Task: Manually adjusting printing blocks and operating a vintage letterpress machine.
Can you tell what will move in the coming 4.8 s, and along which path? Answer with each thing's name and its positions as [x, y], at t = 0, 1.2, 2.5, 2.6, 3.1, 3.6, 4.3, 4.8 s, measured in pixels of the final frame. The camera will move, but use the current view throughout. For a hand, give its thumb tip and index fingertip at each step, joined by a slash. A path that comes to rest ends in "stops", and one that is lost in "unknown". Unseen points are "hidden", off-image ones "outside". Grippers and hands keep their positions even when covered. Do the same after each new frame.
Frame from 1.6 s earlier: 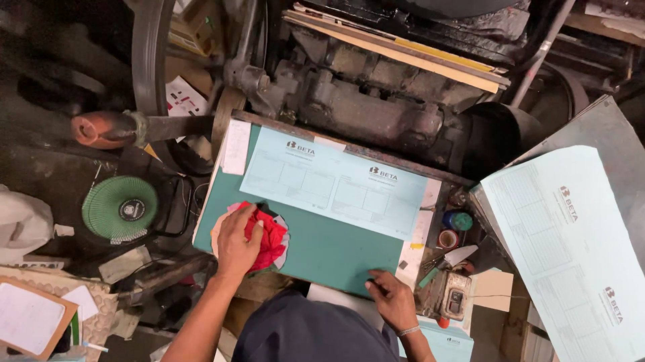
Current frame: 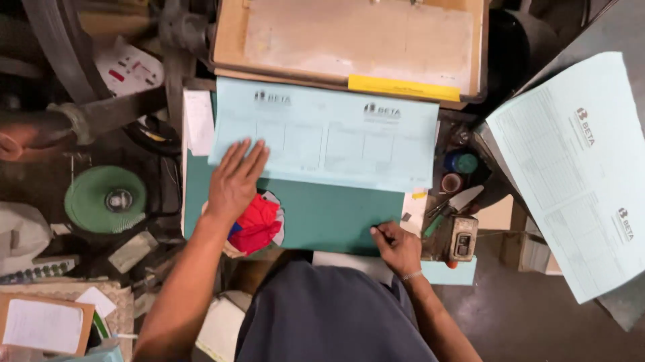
light blue BETA form sheet: [324, 136] [334, 151] stops
light blue BETA form sheet: [574, 176] [574, 176] [574, 176] [574, 176] [574, 176] [590, 194] [577, 215] [546, 220]
left hand: [246, 169]/[265, 148] outside/[26, 6] [276, 226]/[243, 202] [276, 222]/[247, 198] [272, 222]/[245, 198] [276, 234]/[248, 209] [270, 230]/[248, 212] [467, 218]/[497, 211]
right hand: [375, 232]/[382, 234] [344, 232]/[344, 207] [374, 263]/[371, 253] [380, 262]/[378, 255] [511, 216]/[576, 202] [544, 218]/[553, 210] [553, 228]/[557, 224] [510, 239]/[512, 228]

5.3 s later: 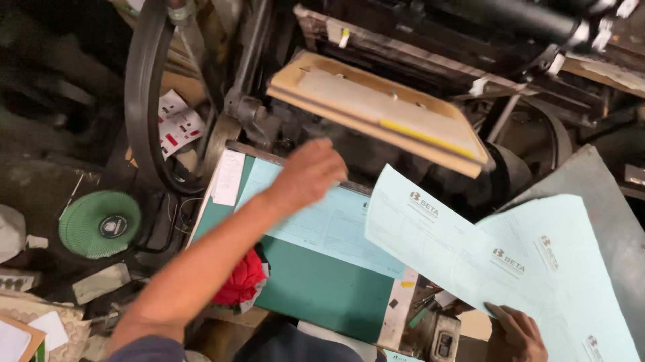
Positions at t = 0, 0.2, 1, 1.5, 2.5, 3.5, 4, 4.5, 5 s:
press lever with orange-brown handle: [180, 8] [180, 8] outside [81, 181] [82, 172] stops
light blue BETA form sheet: [459, 246] [432, 197] [373, 127] [369, 124] hidden [358, 185] [336, 239] [328, 214] [318, 229]
light blue BETA form sheet: [574, 282] [574, 282] [574, 282] [574, 282] [490, 296] [415, 171] [379, 144] [394, 104] [387, 115]
light blue BETA form sheet: hidden hidden hidden hidden [567, 289] [567, 289] [567, 289] [567, 289] [539, 317]
left hand: [335, 175]/[339, 172] [274, 52]/[264, 31] [211, 43]/outside [158, 224]/[109, 207] [430, 309]/[434, 301] [285, 174]/[299, 158] [264, 248]/[264, 223] [269, 242]/[249, 208] [279, 247]/[260, 215]
right hand: [491, 315]/[490, 306] [481, 259]/[476, 250] [416, 176]/[414, 161] [489, 289]/[532, 284] [466, 333]/[467, 323] [465, 209]/[458, 204] [425, 175]/[423, 163] [476, 272]/[506, 259] [514, 325]/[520, 313]

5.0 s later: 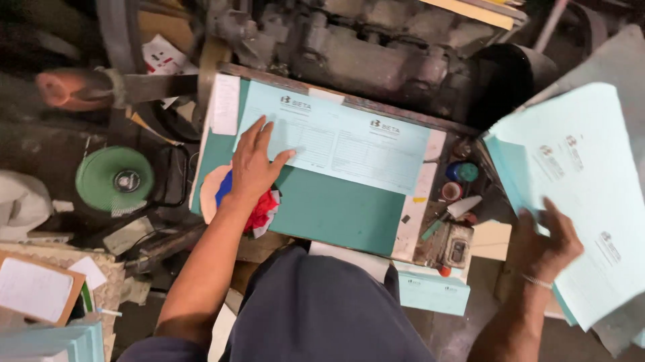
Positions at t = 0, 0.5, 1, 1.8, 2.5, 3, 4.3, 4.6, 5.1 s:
light blue BETA form sheet: outside [396, 10] [388, 25] [343, 134] [331, 132] [331, 132] hidden hidden hidden
light blue BETA form sheet: [562, 216] [495, 193] [464, 135] [387, 47] hidden hidden [345, 118] [339, 128] [331, 122]
light blue BETA form sheet: [600, 171] [600, 171] [600, 171] [600, 171] [561, 204] [515, 198] [392, 27] [382, 25] hidden
left hand: [293, 157]/[272, 123] [420, 156]/[423, 157] [336, 58]/[331, 13] [272, 163]/[270, 135] [278, 163]/[255, 124] [369, 155]/[388, 132] [257, 130]/[271, 112] [277, 159]/[268, 126] [276, 150]/[257, 115]
right hand: [536, 218]/[544, 206] [491, 230]/[491, 221] [514, 185]/[512, 180] [440, 86]/[438, 68] [513, 214]/[547, 203] [477, 201]/[479, 196] [458, 76]/[452, 73] [433, 86]/[431, 66] [498, 192]/[550, 174]

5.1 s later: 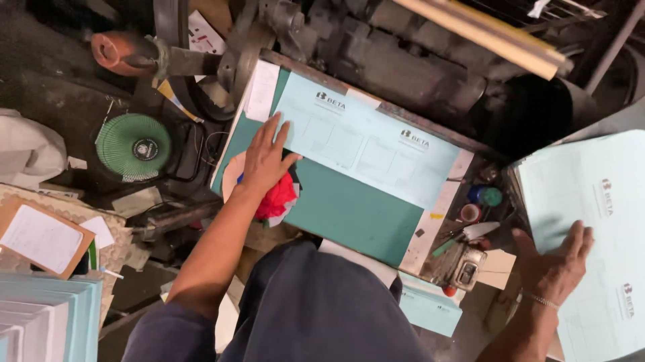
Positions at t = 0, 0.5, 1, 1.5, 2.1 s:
light blue BETA form sheet: hidden hidden hidden [426, 47] [366, 143]
light blue BETA form sheet: [595, 241] [564, 253] [494, 190] [465, 114] [418, 61]
left hand: [298, 163]/[286, 126] [319, 148]/[312, 121] [418, 126]/[422, 121] [351, 94]/[355, 57] [285, 154]/[292, 134]
right hand: [516, 235]/[572, 225] [524, 248]/[530, 239] [531, 268]/[527, 262] [524, 169]/[517, 167] [470, 102]/[472, 86]

